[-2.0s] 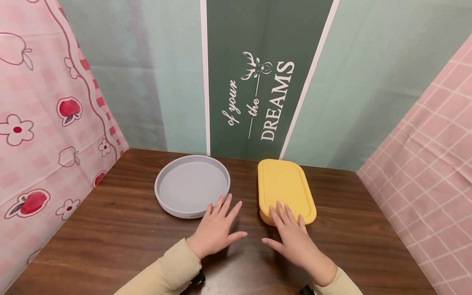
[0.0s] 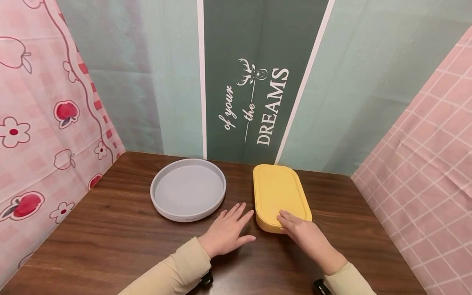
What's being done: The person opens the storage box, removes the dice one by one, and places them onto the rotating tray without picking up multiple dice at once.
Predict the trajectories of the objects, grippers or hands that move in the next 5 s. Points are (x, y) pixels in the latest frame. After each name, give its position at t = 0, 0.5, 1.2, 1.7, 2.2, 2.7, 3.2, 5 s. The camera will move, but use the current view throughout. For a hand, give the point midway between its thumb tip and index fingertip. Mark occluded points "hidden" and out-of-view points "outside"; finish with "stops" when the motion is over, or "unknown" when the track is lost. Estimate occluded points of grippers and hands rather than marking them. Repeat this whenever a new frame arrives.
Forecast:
yellow box lid: (282, 195) (281, 195) (284, 191) (288, 185) (295, 180) (306, 180) (316, 180) (344, 194)
right hand: (285, 227) (287, 228) (291, 219) (301, 214) (312, 210) (325, 207) (338, 206) (374, 215)

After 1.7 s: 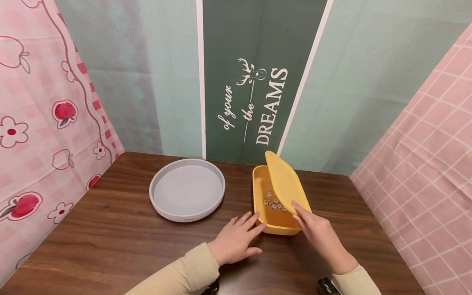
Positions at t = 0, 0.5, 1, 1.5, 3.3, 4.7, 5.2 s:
yellow box lid: (288, 184) (294, 179) (306, 180) (315, 179) (343, 194) hidden (334, 205)
right hand: (301, 213) (311, 209) (324, 207) (337, 205) (373, 214) unknown

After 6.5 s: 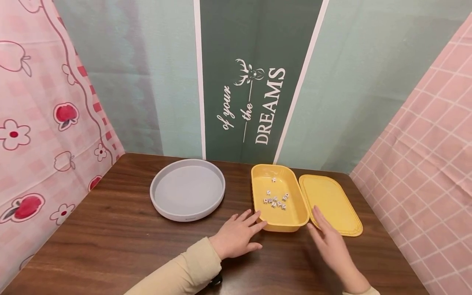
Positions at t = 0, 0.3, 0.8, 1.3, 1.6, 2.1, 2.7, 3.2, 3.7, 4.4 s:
left hand: (270, 238) (269, 238) (269, 235) (273, 207) (275, 202) (272, 203) (270, 203) (270, 202) (271, 200) (269, 194)
right hand: (318, 218) (305, 227) (304, 232) (304, 221) (303, 216) stops

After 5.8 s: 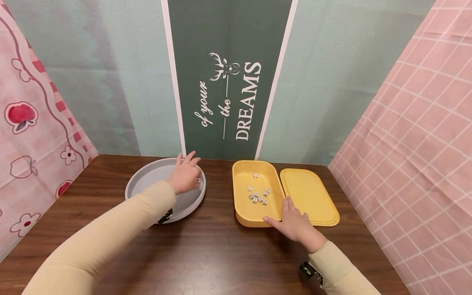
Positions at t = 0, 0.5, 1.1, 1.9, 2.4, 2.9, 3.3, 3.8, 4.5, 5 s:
small white die: (198, 180) (173, 184) (165, 187) stops
small white die: (250, 188) (250, 188) (250, 188) (250, 188) (250, 188) (250, 188) (250, 186) (240, 184) (212, 186) (192, 186)
left hand: (200, 184) (173, 186) (174, 179) (255, 174) (253, 190) (252, 192) (253, 190) (243, 188) (215, 190) (196, 190)

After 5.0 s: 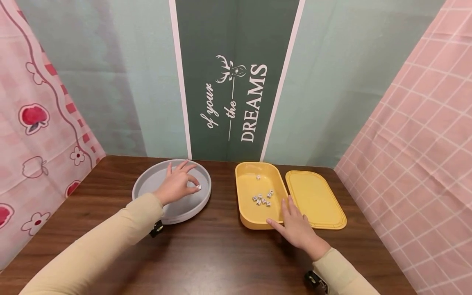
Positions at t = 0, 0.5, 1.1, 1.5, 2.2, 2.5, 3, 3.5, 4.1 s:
small white die: (198, 187) (188, 188) (173, 190) (173, 189) (172, 189) stops
left hand: (202, 192) (190, 193) (175, 195) (174, 194) (173, 193) (172, 193) (167, 194) (186, 176) (256, 188)

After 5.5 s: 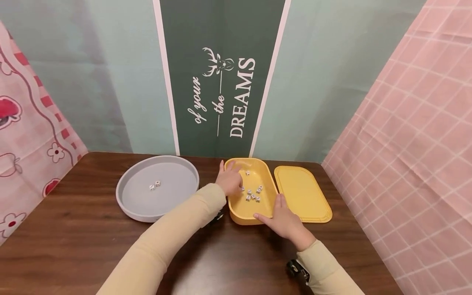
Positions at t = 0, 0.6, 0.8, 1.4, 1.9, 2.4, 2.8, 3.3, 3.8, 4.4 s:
small white die: (242, 189) (234, 183) (226, 181) (216, 180) (202, 178) (193, 178) (184, 179) (171, 180) (160, 186) (159, 187)
left hand: (245, 193) (236, 186) (230, 185) (218, 184) (205, 183) (194, 183) (185, 183) (171, 183) (160, 189) (168, 181)

